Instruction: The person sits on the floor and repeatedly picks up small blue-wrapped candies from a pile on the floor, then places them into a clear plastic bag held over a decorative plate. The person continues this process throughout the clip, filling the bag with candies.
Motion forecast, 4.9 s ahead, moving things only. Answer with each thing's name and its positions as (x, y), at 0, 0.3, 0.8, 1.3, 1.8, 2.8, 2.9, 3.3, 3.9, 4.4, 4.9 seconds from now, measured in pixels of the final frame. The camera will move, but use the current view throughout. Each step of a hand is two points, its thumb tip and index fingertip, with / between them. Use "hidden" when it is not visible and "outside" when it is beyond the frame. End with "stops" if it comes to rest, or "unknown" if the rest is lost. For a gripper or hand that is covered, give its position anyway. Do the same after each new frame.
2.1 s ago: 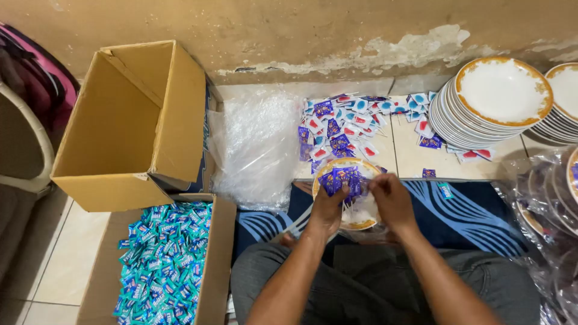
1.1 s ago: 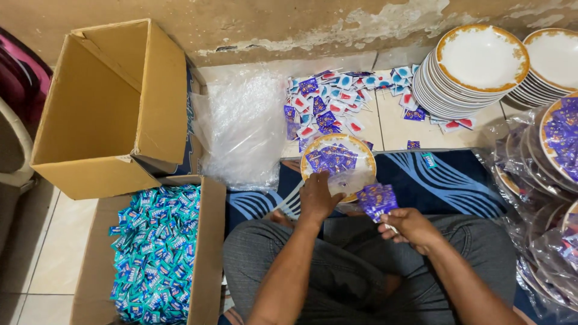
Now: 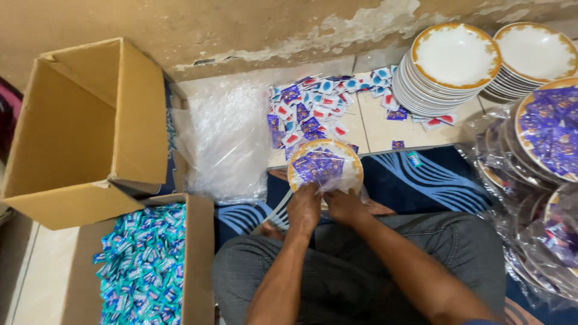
purple wrapped lollipop: (398, 144) (398, 144) (386, 140) (371, 133) (354, 124) (275, 139) (277, 139) hidden hidden hidden hidden
bunch of purple lollipops: hidden hidden hidden hidden hidden hidden hidden (302, 150) (289, 144) stops
left hand: (322, 194)/(317, 190) (326, 187)/(316, 177) (305, 165)/(294, 165) (309, 158)/(299, 157) (310, 156)/(308, 159) (282, 148)/(283, 144) (283, 146)/(285, 144) (301, 160)/(302, 154) (291, 145)/(288, 140) stops
right hand: (322, 204)/(322, 197) (351, 195)/(344, 193) (378, 156)/(377, 148) (370, 135)/(373, 122) (357, 131)/(356, 126) (350, 132)/(351, 131) (358, 124)/(357, 124) (302, 145)/(296, 135) (331, 126)/(323, 115) (357, 128)/(359, 130) (356, 137)/(361, 137)

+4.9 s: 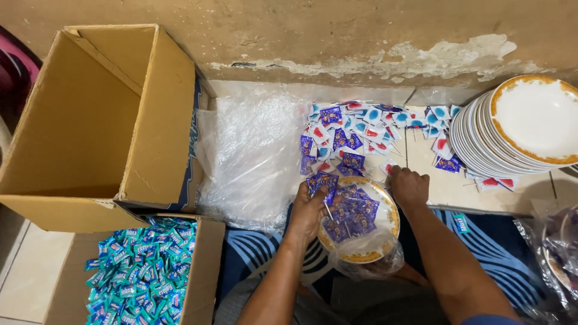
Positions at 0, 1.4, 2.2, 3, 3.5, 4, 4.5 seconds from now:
bunch of purple lollipops: (322, 186) (311, 182) (293, 181) (306, 182) (311, 182) (324, 187) (365, 219)
left hand: (326, 183)/(321, 180) (317, 183)/(308, 179) (301, 182)/(291, 179) (312, 180)/(304, 176) (304, 176)/(301, 176) (331, 188)/(324, 182) (370, 246)/(355, 210)
right hand: (392, 177)/(397, 176) (369, 172)/(371, 167) (321, 200)/(320, 197) (380, 164)/(380, 165) (340, 201)/(337, 198) (336, 209)/(335, 208) (375, 238)/(371, 245)

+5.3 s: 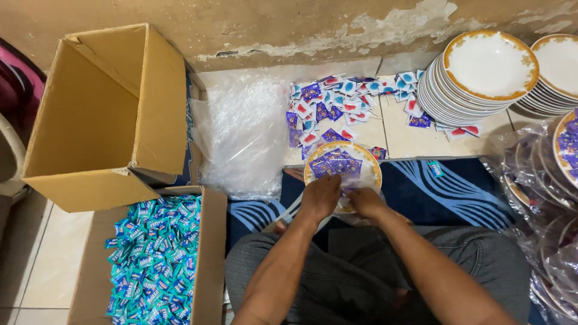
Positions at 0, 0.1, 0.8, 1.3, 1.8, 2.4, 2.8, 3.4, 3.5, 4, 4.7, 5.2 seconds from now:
clear plastic bag: (350, 183) (352, 183) (354, 187) (355, 193) (353, 193) (351, 198) stops
purple wrapped lollipop: (332, 135) (332, 135) (332, 135) (332, 135) (332, 135) (332, 135) (331, 138) (324, 124) (306, 136) hidden hidden hidden
purple wrapped lollipop: hidden hidden hidden hidden hidden hidden hidden hidden hidden (352, 117) (366, 122) (313, 144)
left hand: (339, 188)/(337, 186) (339, 188)/(338, 186) (342, 195)/(342, 188) (343, 192)/(337, 184) (341, 166)/(331, 165) (307, 148)/(309, 143) (302, 151)/(301, 147) (305, 148)/(301, 147) (307, 146)/(302, 146) (303, 147)/(302, 146) (306, 146)/(303, 143) (311, 151)/(303, 147)
right hand: (347, 195)/(347, 203) (348, 195)/(357, 195) (344, 204)/(346, 200) (371, 145)/(369, 142) (362, 141)/(362, 142) (325, 150)/(323, 152) (334, 140)/(344, 136) (328, 128)/(332, 123) (311, 141)/(315, 136) (357, 126)/(354, 108) (371, 115)/(370, 113) (316, 136)/(317, 136)

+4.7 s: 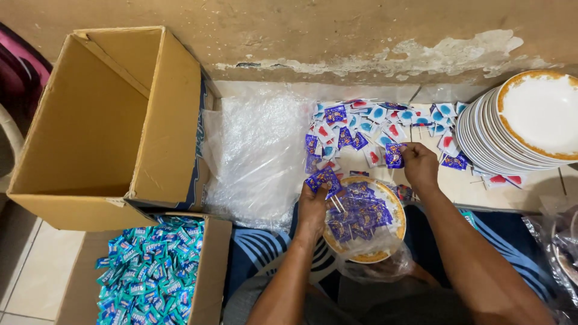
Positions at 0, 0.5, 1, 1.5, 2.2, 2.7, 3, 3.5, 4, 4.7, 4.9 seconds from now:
bunch of purple lollipops: (322, 182) (325, 181) (326, 180) (327, 181) (324, 182) (323, 183) (328, 183) (330, 197) (344, 213) (404, 247) (394, 271)
purple wrapped lollipop: (395, 155) (334, 178) hidden hidden hidden hidden hidden hidden hidden hidden hidden
purple wrapped lollipop: hidden hidden (398, 172) (368, 169) hidden hidden hidden hidden hidden hidden hidden
purple wrapped lollipop: hidden (374, 156) (374, 156) (363, 157) (350, 159) (399, 170) (407, 178) hidden hidden hidden hidden
left hand: (326, 181)/(323, 178) (331, 186)/(322, 179) (332, 185)/(322, 179) (332, 186)/(324, 180) (328, 185)/(320, 181) (327, 184)/(319, 180) (335, 187)/(326, 180) (342, 208)/(337, 195) (349, 216)/(337, 201) (366, 260)/(362, 226) (359, 253)/(352, 232)
right hand: (401, 148)/(400, 146) (338, 171)/(339, 170) (404, 177)/(403, 171) (375, 170)/(372, 162) (366, 163)/(355, 151) (402, 178)/(402, 163) (403, 181)/(409, 172) (344, 219)/(334, 210) (372, 235)/(372, 232) (413, 267)/(412, 273) (403, 291)/(404, 282)

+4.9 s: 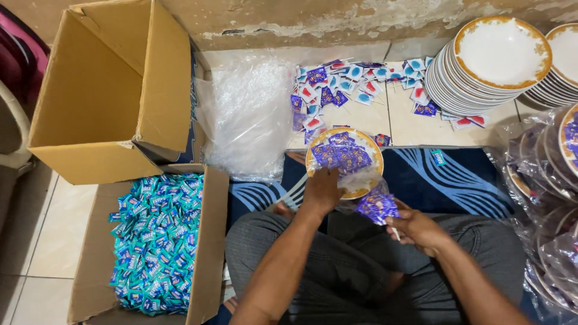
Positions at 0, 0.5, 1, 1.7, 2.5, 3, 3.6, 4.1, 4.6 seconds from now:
bunch of purple lollipops: (377, 207) (352, 173) (351, 172) hidden hidden hidden hidden hidden hidden
left hand: (345, 191)/(337, 174) (340, 181)/(339, 175) (343, 183)/(339, 179) (342, 186)/(344, 182) (353, 185)/(341, 175) (324, 149)/(315, 143) (295, 129)/(289, 132) (304, 125)/(297, 126) (302, 129)/(302, 121)
right hand: (385, 221)/(386, 216) (351, 179)/(351, 181) (358, 198)/(351, 187) (381, 168)/(378, 163) (326, 130)/(329, 126) (323, 119)/(325, 121) (349, 121)/(348, 120) (322, 120)/(319, 120) (309, 124)/(308, 114)

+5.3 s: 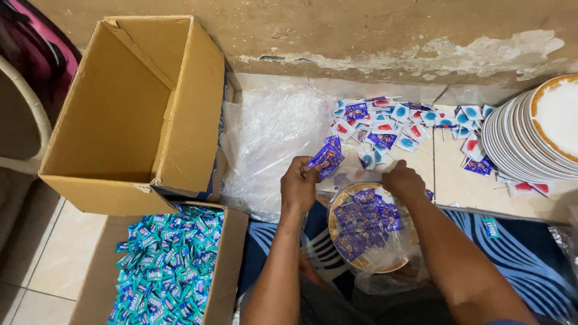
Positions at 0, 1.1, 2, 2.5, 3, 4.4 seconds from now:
bunch of purple lollipops: (325, 161) (329, 163) (340, 174) (322, 167) (317, 167) (319, 161)
purple wrapped lollipop: (382, 140) (382, 140) (382, 140) (379, 139) (400, 142) hidden
left hand: (319, 168)/(316, 163) (327, 171)/(325, 169) (340, 189)/(337, 181) (336, 170)/(331, 165) (331, 173)/(324, 164) (327, 169)/(323, 161)
right hand: (383, 178)/(398, 172) (371, 172)/(368, 168) (347, 183)/(347, 175) (387, 145)/(385, 134) (403, 143)/(405, 136) (392, 138)/(390, 136)

